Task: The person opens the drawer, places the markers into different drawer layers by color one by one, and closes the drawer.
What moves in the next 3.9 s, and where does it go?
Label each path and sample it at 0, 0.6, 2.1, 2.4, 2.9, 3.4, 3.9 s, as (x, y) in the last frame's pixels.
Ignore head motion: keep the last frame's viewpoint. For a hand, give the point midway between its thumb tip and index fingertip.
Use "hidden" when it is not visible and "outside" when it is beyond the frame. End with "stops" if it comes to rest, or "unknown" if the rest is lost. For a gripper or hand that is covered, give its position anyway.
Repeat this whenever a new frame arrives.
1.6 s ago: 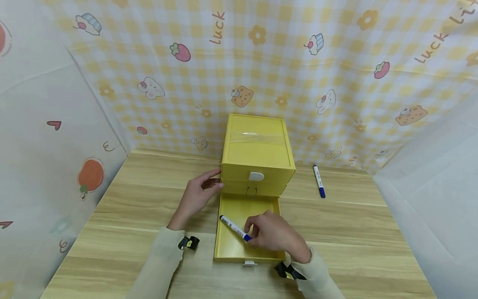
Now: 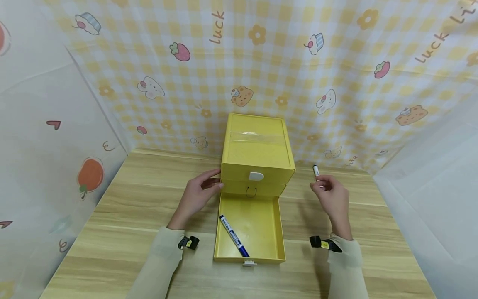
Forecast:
right hand: (312, 182) (324, 185) (321, 193) (321, 194) (322, 196) (322, 195) (322, 189)

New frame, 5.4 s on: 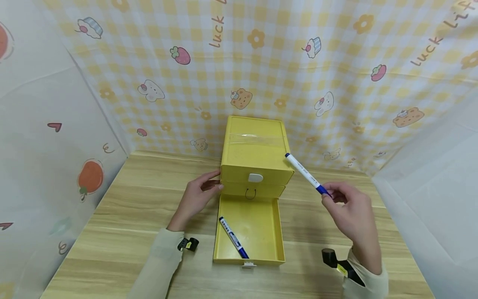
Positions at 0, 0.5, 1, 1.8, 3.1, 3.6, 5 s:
white marker with blue cap: (308, 175) (290, 182) (272, 194) (257, 208) (246, 220) (242, 223) (235, 233)
right hand: (322, 193) (305, 199) (288, 208) (271, 217) (259, 229) (255, 235) (253, 262)

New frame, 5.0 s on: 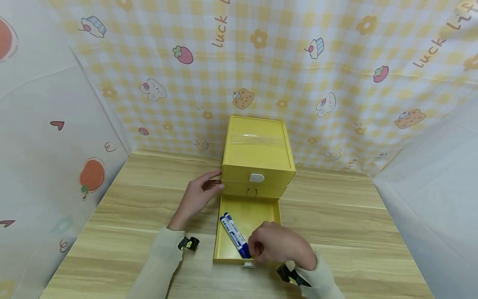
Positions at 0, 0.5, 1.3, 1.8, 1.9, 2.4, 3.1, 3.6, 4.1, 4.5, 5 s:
white marker with blue cap: (233, 237) (232, 236) (233, 219) (234, 207) (235, 207) (237, 203) (241, 199) hidden hidden hidden hidden
white marker with blue cap: (237, 233) (237, 232) (238, 217) (240, 207) (241, 207) (242, 203) (246, 199) hidden hidden hidden hidden
yellow drawer with white handle: (249, 232) (249, 230) (248, 219) (249, 213) (249, 212) (250, 210) (250, 206) (250, 202) stops
right hand: (254, 262) (254, 261) (252, 240) (257, 225) (257, 223) (258, 216) (254, 211) (254, 209) (253, 209) (263, 212) (273, 208)

